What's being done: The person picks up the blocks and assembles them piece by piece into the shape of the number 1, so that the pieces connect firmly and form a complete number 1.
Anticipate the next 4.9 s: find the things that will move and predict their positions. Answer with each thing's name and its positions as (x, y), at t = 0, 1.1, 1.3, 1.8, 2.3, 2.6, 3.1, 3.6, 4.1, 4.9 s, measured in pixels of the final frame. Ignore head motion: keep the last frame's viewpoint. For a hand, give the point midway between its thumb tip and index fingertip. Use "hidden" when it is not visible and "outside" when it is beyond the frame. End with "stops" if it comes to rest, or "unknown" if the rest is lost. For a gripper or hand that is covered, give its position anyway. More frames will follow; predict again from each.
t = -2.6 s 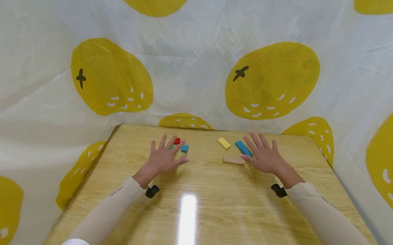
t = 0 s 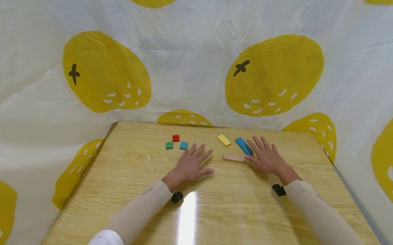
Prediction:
long natural wood block: (234, 157) (234, 157) (234, 157) (234, 157) (234, 157) (234, 157) (234, 157) (233, 158) (232, 158) (220, 158)
left hand: (217, 160) (228, 158) (229, 158) unknown

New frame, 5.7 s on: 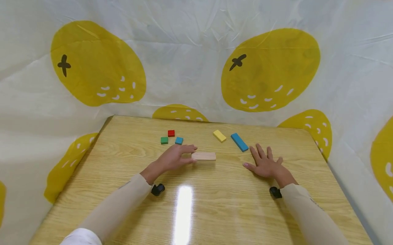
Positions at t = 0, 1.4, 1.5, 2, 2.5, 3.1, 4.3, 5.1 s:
long natural wood block: (204, 157) (190, 167) (190, 167) (188, 171) (187, 173) (188, 176) (189, 180) (193, 179)
left hand: (200, 156) (186, 167) (186, 167) (186, 170) (185, 173) (186, 175) (187, 179) (191, 178)

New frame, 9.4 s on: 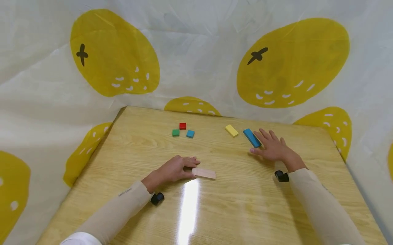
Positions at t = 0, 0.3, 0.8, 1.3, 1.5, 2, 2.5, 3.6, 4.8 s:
right hand: (257, 141) (255, 140) (250, 138) (244, 137) (242, 136) (238, 134) (237, 131) (234, 133) (232, 135)

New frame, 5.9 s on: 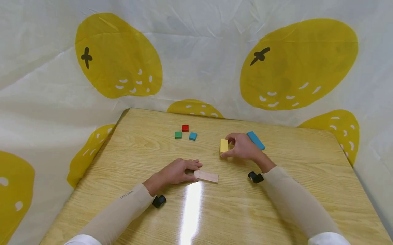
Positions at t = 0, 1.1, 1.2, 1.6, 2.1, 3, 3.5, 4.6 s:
yellow rectangular block: (224, 146) (216, 157) (215, 158) (213, 160) (211, 162) stops
right hand: (227, 149) (219, 160) (218, 161) (216, 163) (214, 166) stops

